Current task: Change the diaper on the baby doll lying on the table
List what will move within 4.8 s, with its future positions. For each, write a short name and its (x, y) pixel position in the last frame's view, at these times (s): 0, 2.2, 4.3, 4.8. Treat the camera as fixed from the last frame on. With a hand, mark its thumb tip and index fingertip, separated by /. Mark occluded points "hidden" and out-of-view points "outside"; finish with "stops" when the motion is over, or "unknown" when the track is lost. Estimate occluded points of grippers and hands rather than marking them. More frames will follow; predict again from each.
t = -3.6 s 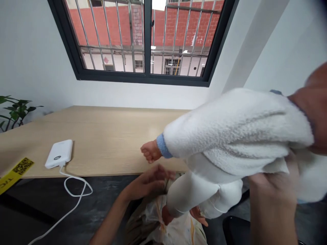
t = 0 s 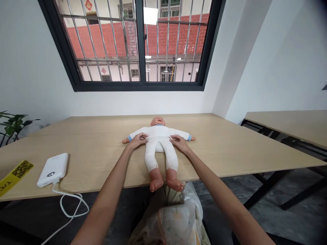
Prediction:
baby doll in white outfit: (158, 137) (161, 133) (163, 133) (163, 130)
white disposable diaper: (174, 219) (175, 193) (175, 180) (166, 170)
left hand: (148, 142)/(147, 138) (151, 164)/(156, 166) (153, 117)/(163, 121) (155, 112)/(168, 114)
right hand: (170, 140)/(170, 137) (185, 167)/(180, 170) (170, 155)/(169, 156) unknown

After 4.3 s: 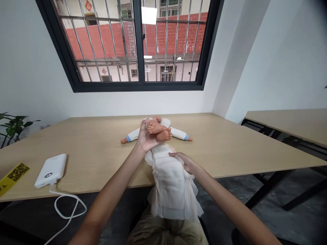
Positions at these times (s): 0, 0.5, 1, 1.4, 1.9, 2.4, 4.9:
white disposable diaper: (172, 180) (163, 170) (156, 161) (157, 155) (156, 161) (156, 161) (156, 144)
left hand: (150, 117)/(160, 120) (152, 112)/(164, 114) (151, 148)/(163, 147) (152, 154)/(163, 153) (152, 154)/(162, 156) (141, 152)/(144, 152) (149, 133)/(147, 137)

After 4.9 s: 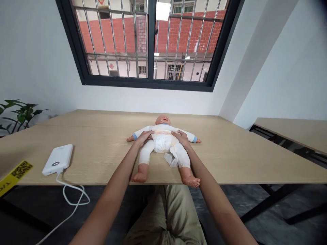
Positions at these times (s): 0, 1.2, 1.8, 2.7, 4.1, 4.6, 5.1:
left hand: (155, 132)/(153, 136) (178, 151)/(185, 144) (173, 131)/(170, 127) (156, 124)/(159, 120) stops
right hand: (172, 131)/(173, 134) (177, 130)/(176, 131) (177, 148)/(171, 145) (168, 148)/(168, 153) (171, 141)/(172, 141) (175, 138)/(176, 137) (171, 140)/(170, 141)

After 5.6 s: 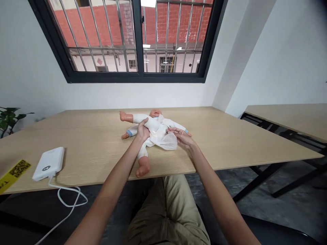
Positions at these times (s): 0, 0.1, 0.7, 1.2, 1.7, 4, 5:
left hand: (148, 119)/(152, 115) (148, 119)/(152, 115) (153, 120)/(157, 117) stops
right hand: (171, 133)/(169, 129) (169, 134)/(168, 130) (165, 140)/(168, 138) (161, 142)/(162, 144) (164, 139)/(166, 139) (165, 136)/(167, 131) (168, 135)/(168, 129)

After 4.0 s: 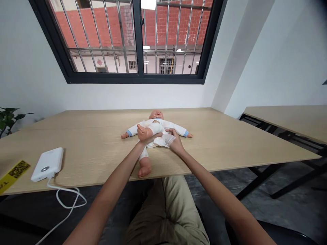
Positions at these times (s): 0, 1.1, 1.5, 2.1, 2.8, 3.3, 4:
white disposable diaper: (162, 140) (162, 138) (162, 137) (157, 137) stops
right hand: (165, 137)/(166, 132) (168, 136)/(168, 130) (174, 132)/(176, 130) (175, 130)/(180, 128) (167, 126)/(171, 126) stops

